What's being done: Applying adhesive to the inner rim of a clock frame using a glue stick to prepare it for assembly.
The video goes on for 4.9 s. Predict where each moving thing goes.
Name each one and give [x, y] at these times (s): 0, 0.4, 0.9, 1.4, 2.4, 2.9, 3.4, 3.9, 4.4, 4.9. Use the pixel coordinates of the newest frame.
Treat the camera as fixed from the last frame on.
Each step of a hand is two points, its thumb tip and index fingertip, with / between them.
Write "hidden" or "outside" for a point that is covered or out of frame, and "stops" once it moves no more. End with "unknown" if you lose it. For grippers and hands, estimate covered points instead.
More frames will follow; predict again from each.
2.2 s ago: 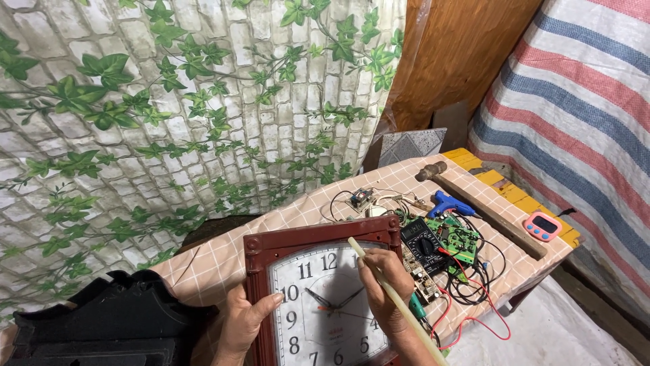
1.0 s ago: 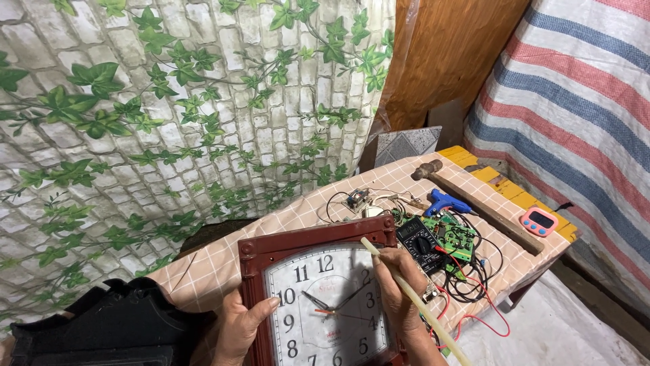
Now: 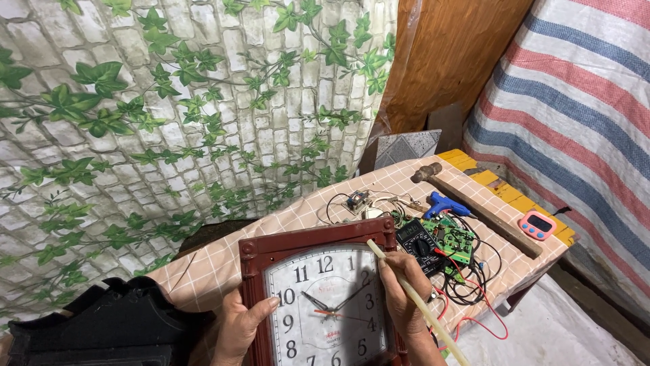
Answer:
long pale yellow glue stick: [417, 303] [419, 303] [420, 303] [417, 304] [486, 321] [480, 310] [478, 310] [488, 326] [447, 315] [437, 311]
right hand: [384, 263]/[386, 266] [387, 263]/[387, 266] [387, 263]/[388, 266] [384, 263]/[388, 267] [428, 289]/[430, 293] [428, 287]/[430, 292] [428, 289]/[430, 292] [433, 282]/[436, 286] [399, 271]/[400, 265] [389, 263]/[388, 260]

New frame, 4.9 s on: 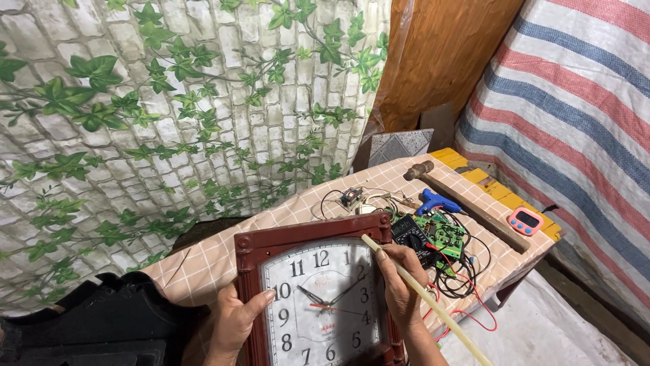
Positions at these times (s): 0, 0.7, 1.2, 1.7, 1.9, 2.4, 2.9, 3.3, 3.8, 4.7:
long pale yellow glue stick: [428, 300] [429, 300] [437, 302] [441, 304] [444, 304] [450, 304] [448, 302] [449, 303] [451, 305] [455, 296]
right hand: [382, 254]/[381, 252] [385, 255]/[384, 253] [392, 254]/[391, 254] [395, 255]/[394, 256] [398, 255]/[396, 255] stops

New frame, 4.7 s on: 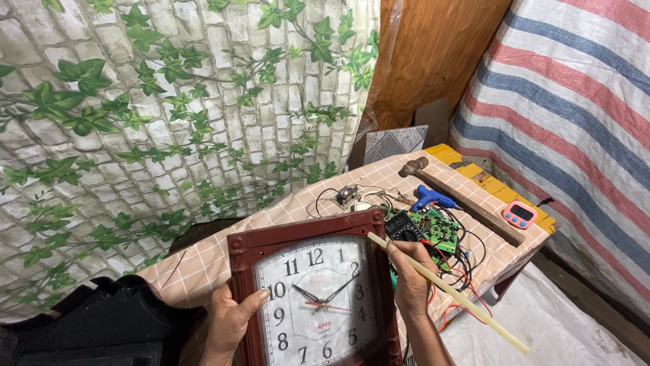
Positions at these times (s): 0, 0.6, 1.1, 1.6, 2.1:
long pale yellow glue stick: [448, 291] [440, 290] [437, 291] [447, 289] [487, 315]
right hand: [391, 248]/[391, 247] [384, 246]/[382, 246] [381, 247]/[381, 247] [390, 246]/[390, 248] [423, 264]/[425, 263]

